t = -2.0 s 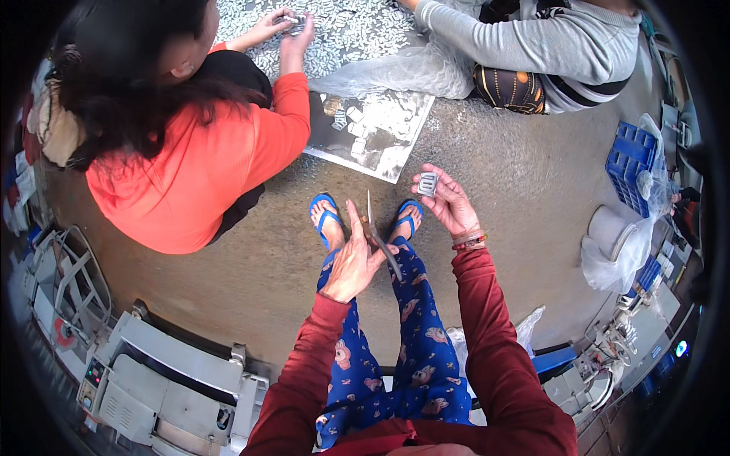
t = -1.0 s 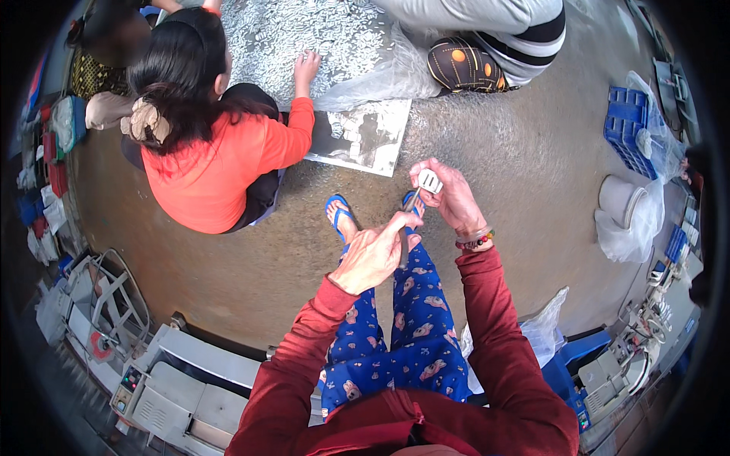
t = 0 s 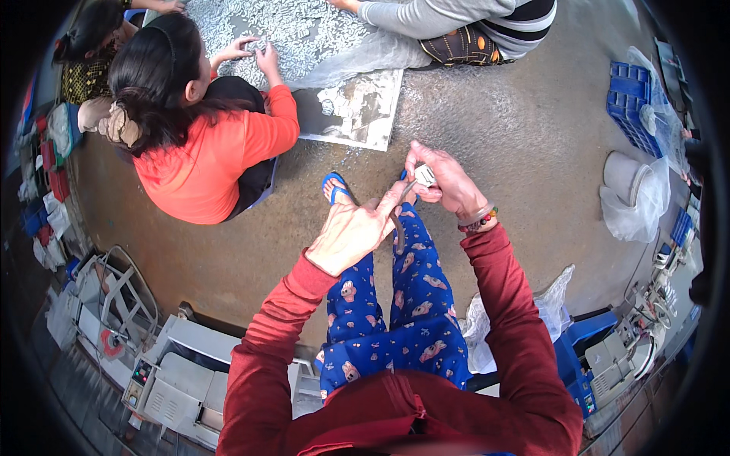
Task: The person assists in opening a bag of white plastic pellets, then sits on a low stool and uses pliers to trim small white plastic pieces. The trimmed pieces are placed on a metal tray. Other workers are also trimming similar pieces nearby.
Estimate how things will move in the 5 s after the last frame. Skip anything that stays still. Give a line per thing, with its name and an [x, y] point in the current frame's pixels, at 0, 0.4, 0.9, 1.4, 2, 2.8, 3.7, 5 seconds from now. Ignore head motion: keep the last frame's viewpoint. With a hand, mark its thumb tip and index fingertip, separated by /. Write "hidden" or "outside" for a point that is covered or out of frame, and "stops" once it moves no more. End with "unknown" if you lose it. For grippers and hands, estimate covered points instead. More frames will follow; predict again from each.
metal pliers: [396, 213] [385, 206] [379, 216] [375, 219] [375, 228] [390, 254] [359, 196] [370, 246]
white slotted plastic piece: [424, 176] [415, 187] [411, 188] [409, 186] [399, 189] [410, 222] [399, 200] hidden
left hand: [388, 216]/[400, 183] [388, 210]/[386, 194] [370, 227]/[370, 214] [368, 227]/[364, 213] [355, 223]/[362, 206] [369, 246]/[376, 228] [386, 205]/[371, 197] [372, 244]/[368, 228]
right hand: [417, 143]/[412, 174] [410, 155]/[401, 181] [410, 149]/[397, 189] [403, 156]/[394, 186] [392, 168]/[393, 195] [394, 210]/[397, 224] [408, 166]/[393, 204] [367, 41]/[362, 42]

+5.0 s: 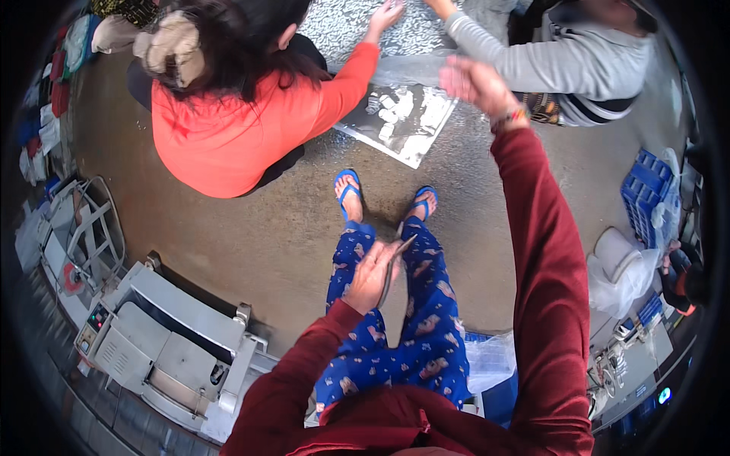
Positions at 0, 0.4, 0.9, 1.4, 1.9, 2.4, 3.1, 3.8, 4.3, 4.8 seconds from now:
metal pliers: [394, 260] [384, 221] [382, 188] [386, 138] [467, 83] [471, 139] [480, 147] [478, 143] [401, 152] [424, 148]
white slotted plastic piece: hidden hidden [409, 125] [416, 148] [504, 102] [494, 123] [502, 131] [495, 125] [425, 127] [425, 129]
left hand: [396, 258]/[397, 241] [390, 215]/[384, 208] [391, 181]/[385, 179] [409, 144]/[394, 140] [480, 91]/[474, 89] [472, 140]/[471, 135] [484, 141]/[481, 136] [475, 138]/[471, 132] [414, 158]/[404, 145] [420, 140]/[428, 138]
right hand: [460, 55]/[450, 52] [387, 116]/[396, 100] [410, 124]/[404, 120] [414, 158]/[413, 132] [513, 114]/[506, 89] [511, 121]/[499, 112] [517, 129]/[506, 123] [510, 121]/[497, 114] [426, 124]/[410, 120] [437, 129]/[426, 113]

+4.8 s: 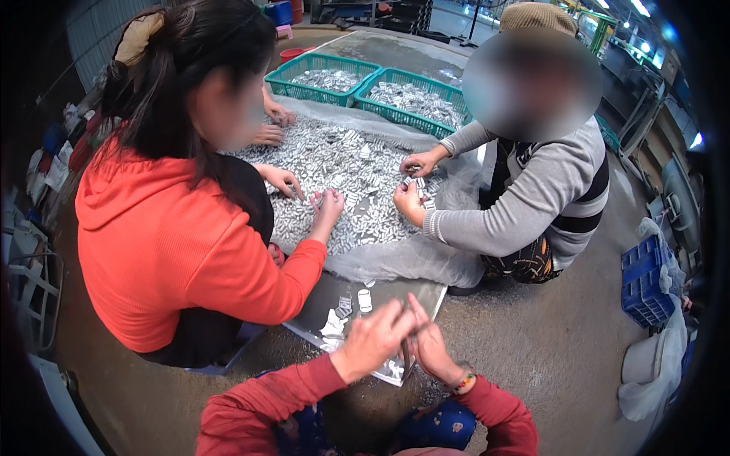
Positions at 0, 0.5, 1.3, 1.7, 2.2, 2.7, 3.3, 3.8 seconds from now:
metal pliers: [405, 336] [388, 326] [341, 344] [375, 332] [427, 360] [441, 354] [435, 355] [439, 339]
white slotted plastic piece: [365, 300] [365, 298] [366, 297] [451, 327] [479, 333] [478, 323] [475, 325] [466, 318]
left hand: [398, 329]/[409, 321] [392, 316]/[385, 305] [348, 338]/[335, 328] [387, 338]/[377, 324] [435, 360]/[437, 347] [446, 357]/[440, 348] [441, 357]/[434, 349] [442, 346]/[446, 327]
right hand: [418, 314]/[403, 302] [405, 306]/[394, 309] [363, 306]/[372, 287] [452, 331]/[444, 306] [490, 332]/[478, 306] [477, 338]/[494, 301] [461, 344]/[478, 316] [498, 304]/[466, 292]

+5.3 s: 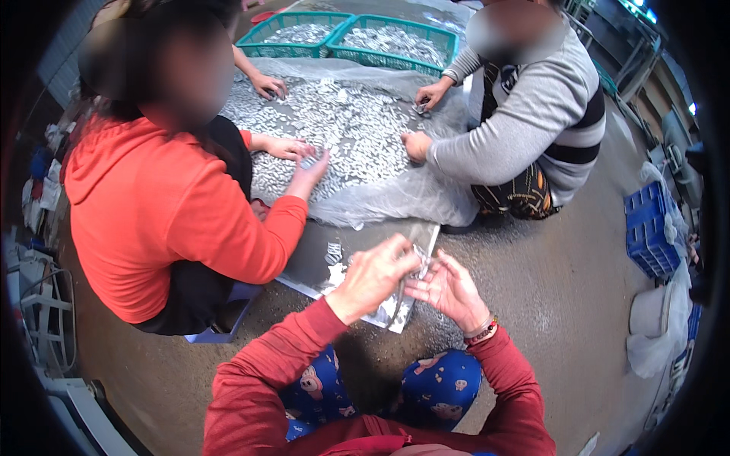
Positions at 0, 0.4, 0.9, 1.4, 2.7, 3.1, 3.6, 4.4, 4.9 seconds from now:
metal pliers: [403, 279] [352, 295] [321, 280] [376, 303] [406, 295] [407, 297] [399, 295] [355, 304] [377, 332]
white slotted plastic piece: hidden hidden hidden [433, 270] [444, 261] [453, 264] [448, 256] [432, 238] [427, 231]
left hand: [399, 268]/[418, 255] [363, 289]/[363, 266] [336, 279]/[327, 266] [392, 317]/[392, 284] [415, 286]/[406, 280] [419, 291]/[413, 283] [427, 282]/[415, 289] [371, 325]/[358, 314] [388, 328]/[374, 318]
right hand: [442, 252]/[419, 256] [425, 58]/[405, 57] [372, 293]/[350, 285] [430, 287]/[433, 263] [438, 271]/[436, 238] [435, 277]/[452, 234] [438, 266]/[445, 222] [380, 255]/[385, 236] [364, 257]/[364, 238]

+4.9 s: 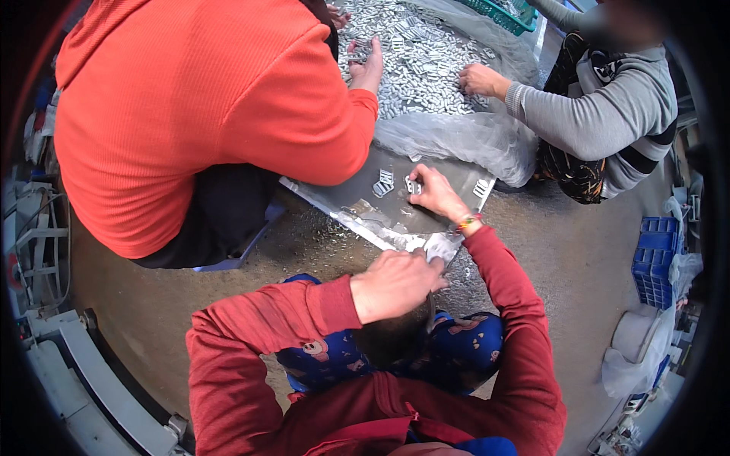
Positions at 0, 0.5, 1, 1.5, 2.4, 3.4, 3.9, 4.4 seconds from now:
metal pliers: [430, 285] [444, 233] [452, 243] [446, 241] [444, 225] [455, 226] [462, 244] [440, 224]
white slotted plastic piece: [414, 185] [488, 210] [500, 219] [492, 217] [482, 208] [490, 213] [506, 212] [494, 218]
left hand: [444, 284]/[427, 269] [456, 236]/[444, 226] [463, 242]/[457, 230] [459, 238]/[451, 226] [452, 223]/[446, 218] [467, 236]/[453, 235] [470, 242]/[459, 233] [477, 231]/[464, 257]
right hand: [411, 197]/[414, 176] [488, 219]/[475, 196] [498, 228]/[485, 202] [486, 233]/[477, 201] [477, 213]/[472, 188] [480, 218]/[479, 192] [486, 232]/[501, 187] [477, 233]/[487, 195]

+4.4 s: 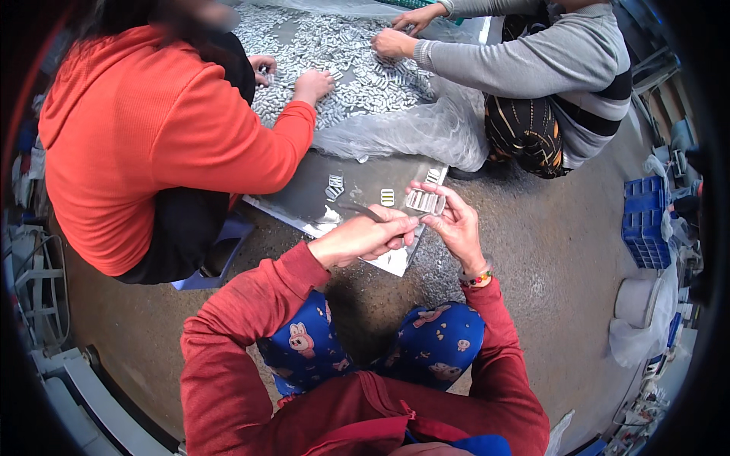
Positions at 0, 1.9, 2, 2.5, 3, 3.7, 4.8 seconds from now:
metal pliers: [376, 217] [384, 222] [385, 221] [408, 211] [419, 230] [405, 213] [420, 217]
white slotted plastic piece: [424, 202] [427, 207] [428, 207] [447, 187] [471, 208] [453, 209] [451, 193]
left hand: [414, 219]/[406, 245] [397, 201]/[393, 223] [397, 200]/[392, 223] [415, 197]/[412, 217] [436, 220]/[425, 221] [429, 208]/[421, 235] [427, 219]/[415, 216]
right hand: [422, 221]/[425, 183] [420, 215]/[415, 190] [421, 218]/[418, 194] [440, 193]/[433, 165] [522, 188]/[490, 159] [466, 174]/[452, 200] [477, 184]/[454, 183]

